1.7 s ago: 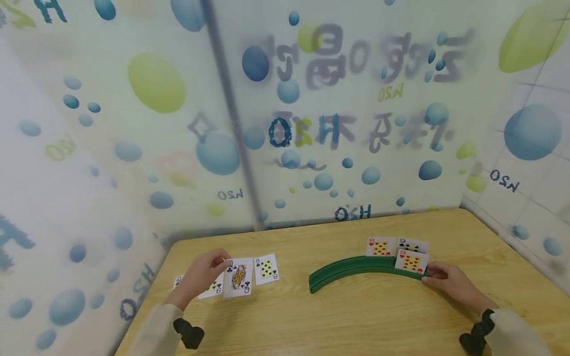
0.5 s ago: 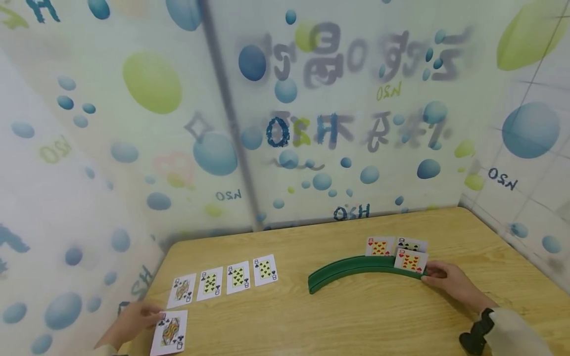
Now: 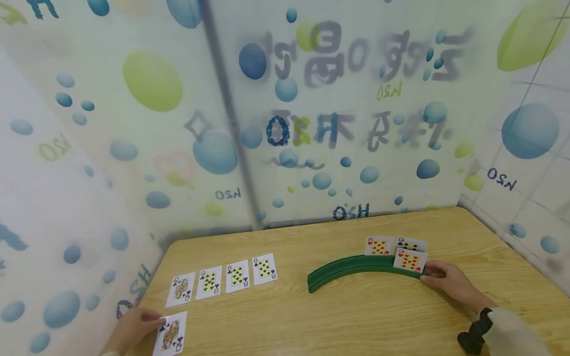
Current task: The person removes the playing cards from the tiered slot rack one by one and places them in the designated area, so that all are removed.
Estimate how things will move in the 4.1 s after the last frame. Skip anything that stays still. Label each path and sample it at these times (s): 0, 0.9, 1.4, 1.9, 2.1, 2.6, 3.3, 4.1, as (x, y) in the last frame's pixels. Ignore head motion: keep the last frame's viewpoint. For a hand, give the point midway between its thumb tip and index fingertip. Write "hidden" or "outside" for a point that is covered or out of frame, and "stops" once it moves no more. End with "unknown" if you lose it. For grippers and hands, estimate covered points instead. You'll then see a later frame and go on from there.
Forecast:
left hand: (158, 321) (159, 319) (188, 285) (258, 259) (287, 252) (342, 243) (369, 238) (365, 238)

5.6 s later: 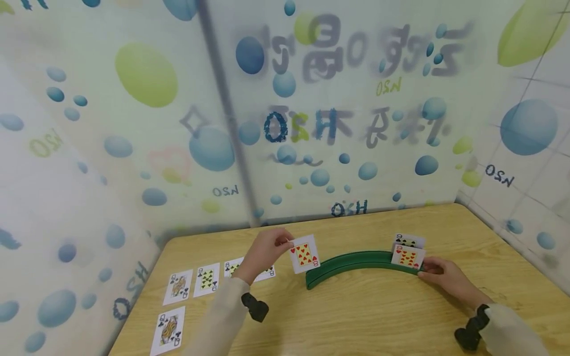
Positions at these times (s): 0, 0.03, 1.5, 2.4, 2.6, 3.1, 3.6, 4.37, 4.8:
ten of hearts playing card: (304, 254) (302, 255) (204, 302) (200, 318) stops
left hand: (289, 244) (287, 245) (191, 287) (186, 304) (187, 305) (189, 305) (189, 306) (190, 305) (216, 286)

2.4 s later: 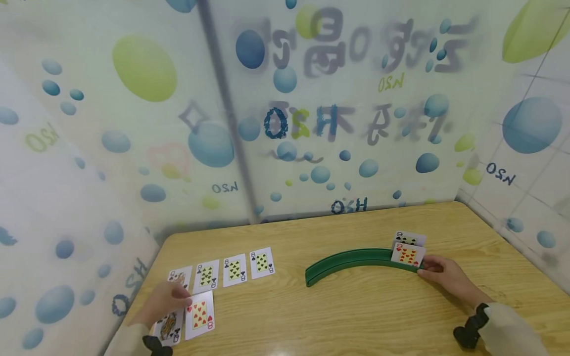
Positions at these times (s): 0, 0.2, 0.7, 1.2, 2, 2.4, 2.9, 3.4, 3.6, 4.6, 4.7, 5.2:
left hand: (185, 301) (186, 302) (188, 303) (188, 303) (189, 302) (215, 284) (275, 269) (332, 259) (348, 258) (393, 244) stops

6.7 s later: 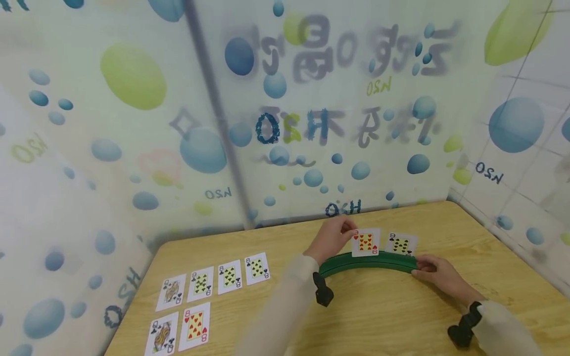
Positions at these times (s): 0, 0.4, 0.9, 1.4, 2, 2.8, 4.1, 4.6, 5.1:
ten of hearts playing card: (366, 242) (341, 238) (307, 239) (273, 251) (246, 277) (230, 312) stops
left hand: (353, 232) (328, 226) (293, 228) (257, 242) (230, 265) (216, 294) (216, 300) (215, 299) (237, 282)

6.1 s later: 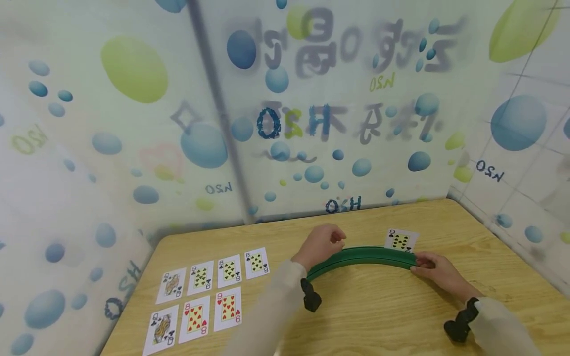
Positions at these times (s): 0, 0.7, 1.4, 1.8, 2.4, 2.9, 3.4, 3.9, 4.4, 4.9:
ten of spades playing card: (401, 240) (401, 240) (402, 245) (398, 244) (373, 236) (334, 230) (294, 242) (269, 265) (263, 285) (261, 293)
left hand: (341, 243) (389, 231) (392, 240) (387, 237) (363, 227) (322, 223) (280, 234) (256, 252) (248, 271) (246, 281)

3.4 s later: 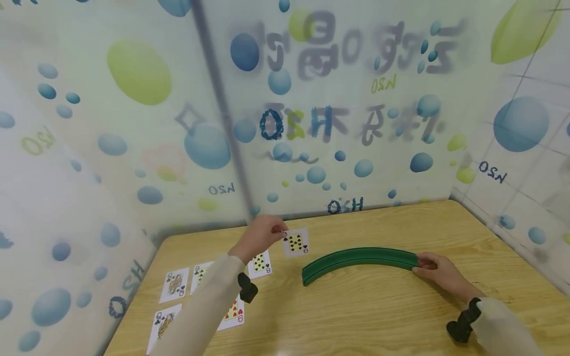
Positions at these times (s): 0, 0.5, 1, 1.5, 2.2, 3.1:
ten of spades playing card: (296, 242) (271, 265) (265, 285) (264, 293) (264, 297) (265, 298)
left hand: (283, 234) (258, 252) (250, 270) (248, 280) (250, 284) (250, 285)

